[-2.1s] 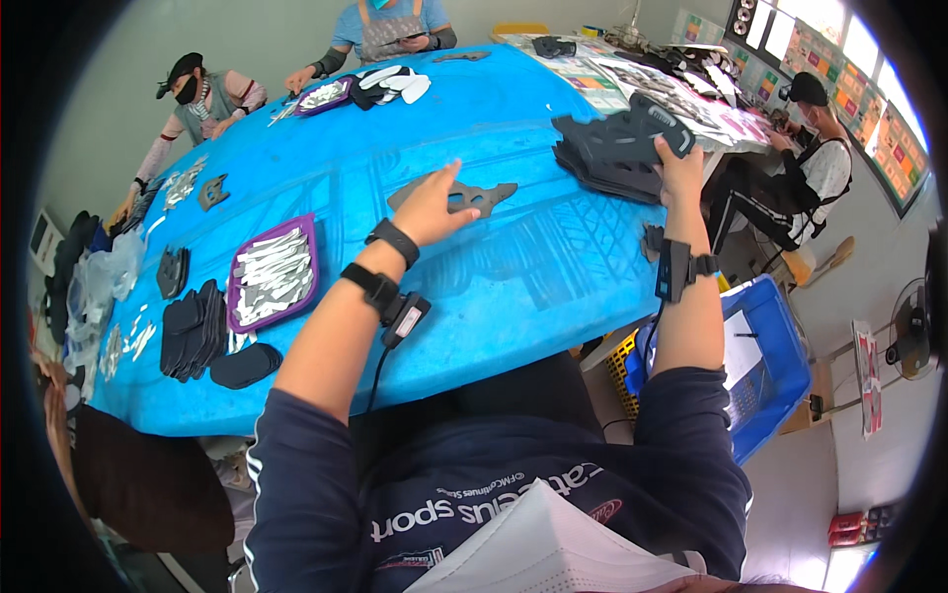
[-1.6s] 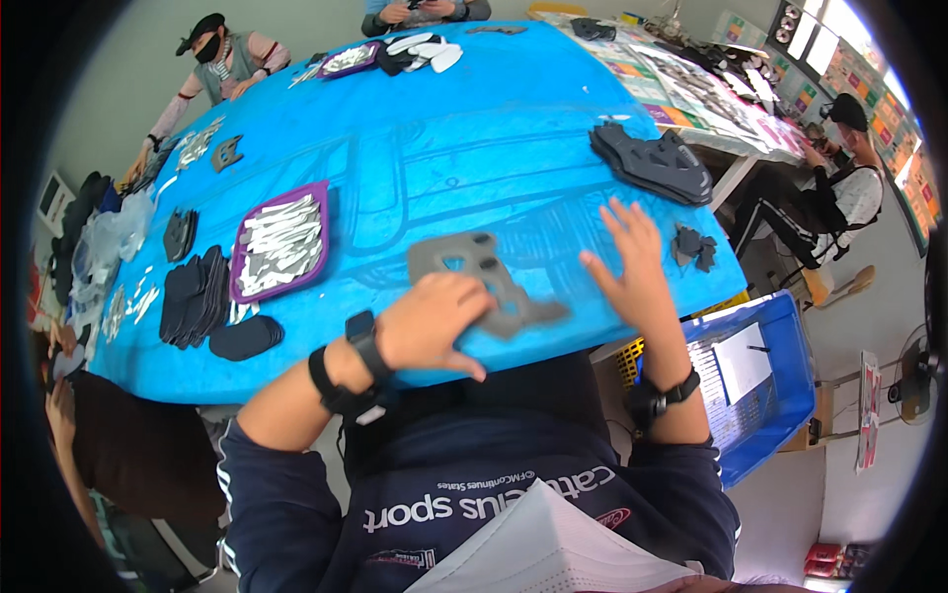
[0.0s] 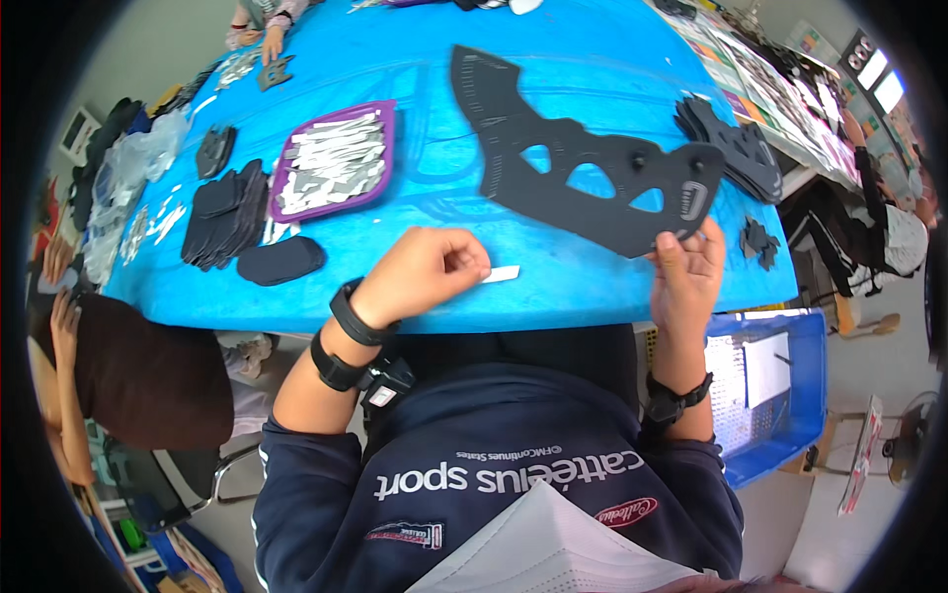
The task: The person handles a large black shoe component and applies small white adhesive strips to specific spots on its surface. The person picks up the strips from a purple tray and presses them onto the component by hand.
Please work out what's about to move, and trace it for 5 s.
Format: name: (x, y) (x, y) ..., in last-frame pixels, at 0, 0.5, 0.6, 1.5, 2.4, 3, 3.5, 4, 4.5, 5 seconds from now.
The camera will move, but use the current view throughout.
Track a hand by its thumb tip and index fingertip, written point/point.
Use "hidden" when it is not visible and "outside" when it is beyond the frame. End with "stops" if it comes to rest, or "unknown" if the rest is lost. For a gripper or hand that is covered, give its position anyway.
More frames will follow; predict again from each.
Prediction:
black cut-out shoe component: (585, 170) (565, 227) (558, 227) (548, 242) (546, 240) (555, 232) (543, 242) (633, 138) (625, 143) (625, 138)
left hand: (474, 271)/(475, 267) (471, 260)/(464, 260) (477, 265)/(463, 269) (474, 296)/(461, 286) (480, 286)/(464, 280) (480, 274)/(461, 266) (490, 273)/(453, 251) (323, 164)/(316, 147) (333, 153)/(331, 147) (317, 147)/(318, 147)
right hand: (661, 242)/(681, 208) (649, 227)/(662, 186) (638, 225)/(652, 185) (577, 265)/(619, 202) (568, 271)/(605, 201) (590, 271)/(628, 210) (613, 255)/(640, 216) (663, 217)/(669, 203) stops

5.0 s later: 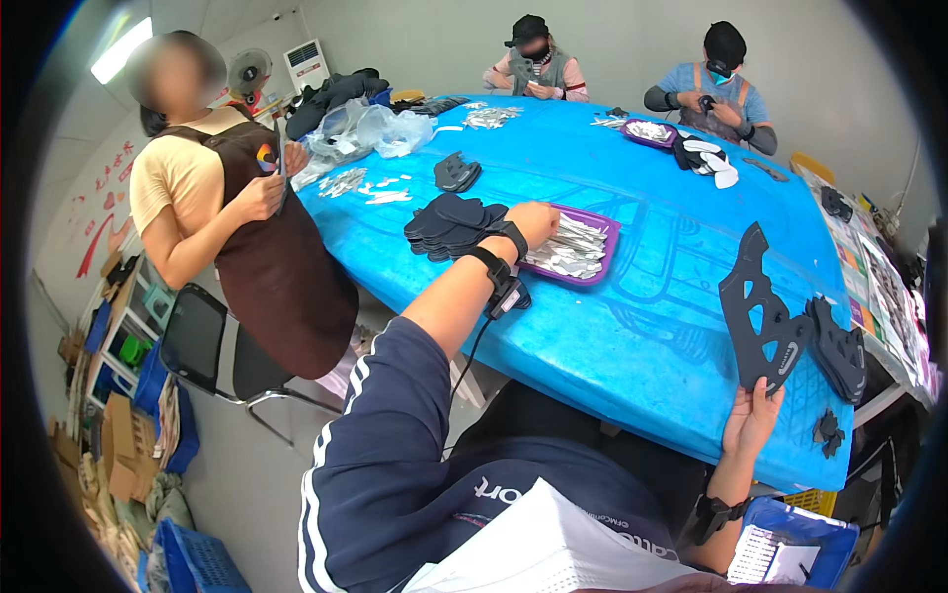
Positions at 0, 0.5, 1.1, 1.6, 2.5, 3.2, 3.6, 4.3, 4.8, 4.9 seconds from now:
black cut-out shoe component: (760, 314) (760, 317) (765, 320) (766, 318) (765, 319) (739, 307) (746, 318) (853, 449) (845, 365) (822, 354)
long white adhesive strip: hidden (644, 244) (613, 330) (619, 345) (627, 362) stops
left hand: (551, 225)/(551, 226) (613, 248)/(615, 244) (614, 333)/(622, 328) (611, 333)/(613, 329) (609, 359)/(609, 356) (590, 352)/(603, 349) (592, 351)/(601, 323) (449, 281)/(469, 248) (590, 371)/(614, 365) (594, 394)/(613, 386)
right hand: (763, 382)/(771, 369) (765, 382)/(773, 369) (770, 387)/(777, 370) (770, 387)/(776, 369) (770, 387)/(776, 369) (750, 381)/(761, 368) (754, 380)/(766, 368) (842, 445)/(848, 426) (806, 421)/(808, 404) (793, 419)/(798, 402)

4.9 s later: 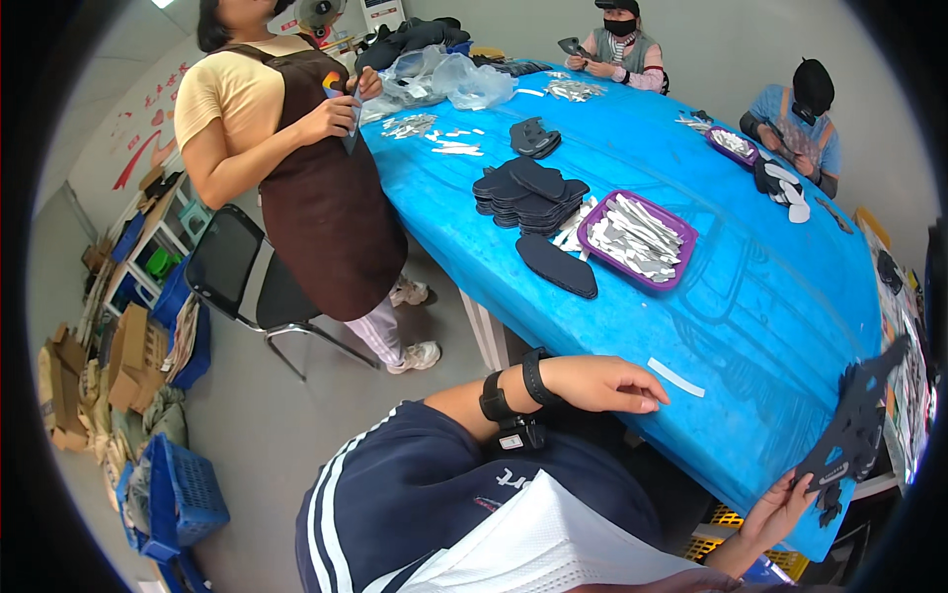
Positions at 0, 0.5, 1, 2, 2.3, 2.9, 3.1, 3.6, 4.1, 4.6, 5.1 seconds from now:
black cut-out shoe component: (852, 425) (844, 412) (846, 416) (827, 419) (824, 414) (657, 346) (616, 298) (611, 243) (609, 269) (663, 351) (652, 351)
left hand: (646, 410)/(664, 405) (531, 464)/(581, 464) (531, 503)/(559, 491) (621, 507)/(649, 536) (665, 372)/(681, 351) (614, 332)/(621, 322) (567, 291)/(577, 280) (555, 254)/(565, 249) (563, 280)/(566, 261) (594, 333)/(600, 302) (568, 323)/(578, 307)
right hand: (809, 481)/(817, 465) (802, 480)/(812, 464) (805, 482)/(815, 464) (788, 482)/(806, 468) (796, 476)/(819, 463) (775, 476)/(828, 436) outside/(792, 582) (751, 514)/(758, 508) (798, 530)/(803, 513) (725, 418)/(732, 396) (720, 406)/(736, 393)

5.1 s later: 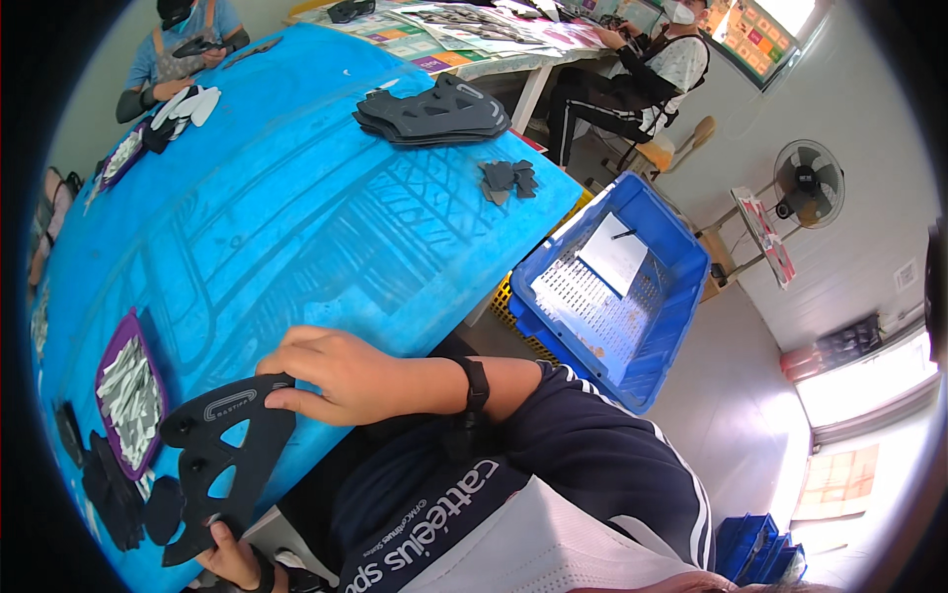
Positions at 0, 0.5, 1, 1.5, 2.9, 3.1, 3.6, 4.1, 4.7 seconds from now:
black cut-out shoe component: (225, 463) (135, 463) (147, 465) (229, 465) (186, 451) (197, 460) (225, 447) (234, 417) (256, 431)
left hand: (213, 526)/(198, 504) (177, 516)/(149, 515) (179, 518)/(155, 512) (236, 546)/(222, 514) (211, 520)/(192, 505) (218, 520)/(197, 507) (221, 507)/(212, 485) (209, 495)/(203, 476) (240, 484)/(227, 479)
right hand: (284, 409)/(271, 380) (313, 545)/(293, 573) (419, 266)/(355, 273) (297, 435)/(249, 359) (648, 241)/(595, 289) (586, 245)/(544, 273) (268, 409)/(262, 385) (273, 360)/(286, 357) (307, 379)/(316, 364)

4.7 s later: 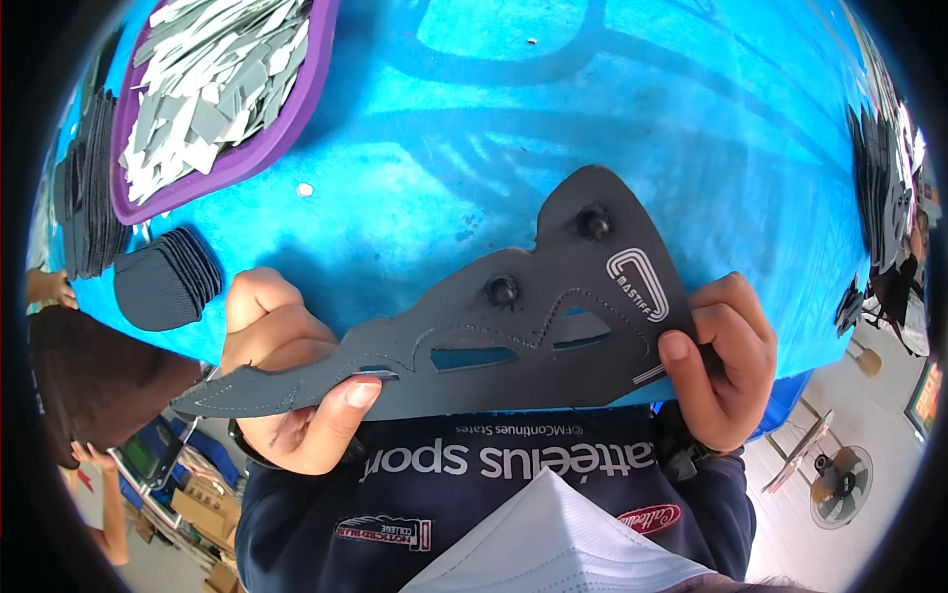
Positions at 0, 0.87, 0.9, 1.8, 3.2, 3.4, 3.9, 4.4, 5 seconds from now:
black cut-out shoe component: (496, 326) (493, 301) (492, 301) (498, 302) (552, 570) (547, 568) (554, 557) (555, 555) (577, 521)
long white adhesive strip: (562, 381) (562, 381) (562, 381) (562, 381) hidden hidden hidden hidden (568, 495)
left hand: (375, 383)/(349, 356) (367, 330)/(356, 318) (368, 332)/(357, 319) (385, 334)/(356, 323) (472, 567)/(472, 563) (470, 567)/(470, 564) (474, 557)/(469, 556) (483, 552)/(474, 540) (482, 534)/(480, 515)
right hand: (654, 334)/(690, 339) (655, 324)/(685, 335) (654, 323)/(685, 335) (654, 334)/(690, 335) (528, 568)/(533, 555) (529, 566)/(528, 549) (542, 548)/(535, 530) (538, 563)/(532, 533) (527, 505)/(541, 478)

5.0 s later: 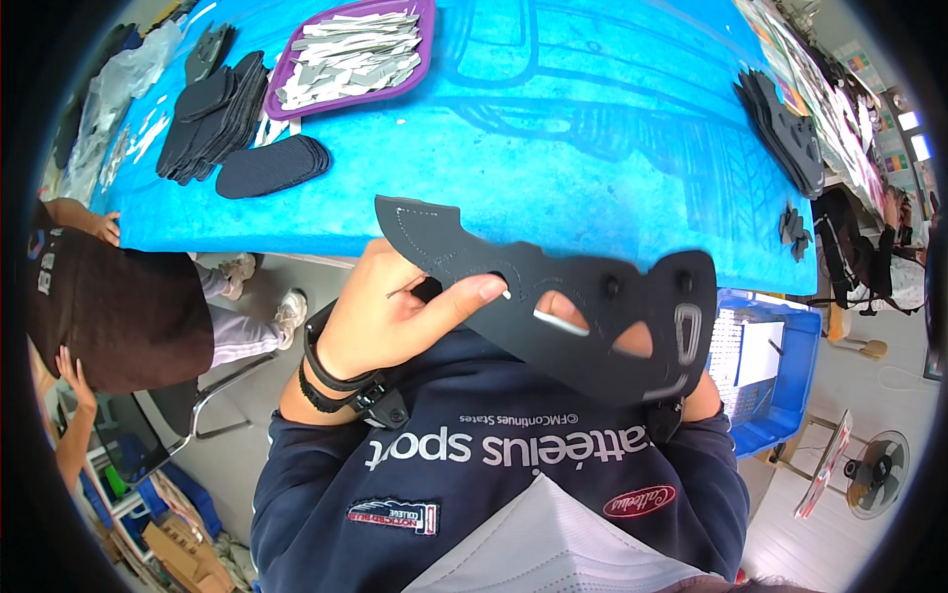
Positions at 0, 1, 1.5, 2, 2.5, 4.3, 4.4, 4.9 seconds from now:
black cut-out shoe component: (570, 308) (577, 228) (540, 226) (530, 228) (532, 223) (852, 292) (860, 320) (571, 205)
long white adhesive strip: (563, 323) (566, 242) (530, 240) (516, 241) (525, 239) hidden hidden (544, 209)
left hand: (490, 290)/(488, 272) (486, 257)/(492, 253) (497, 277)/(493, 201) (492, 271)/(485, 200) (488, 260)/(477, 210) (322, 178)/(290, 138) (322, 176)/(292, 138) (302, 177)/(259, 128)
right hand: (527, 313)/(536, 291) (565, 262)/(562, 236) (545, 260)/(544, 224) (564, 260)/(567, 232) (578, 246)/(572, 225) (834, 308)/(845, 322) (831, 314)/(845, 340) (538, 292)/(531, 229)

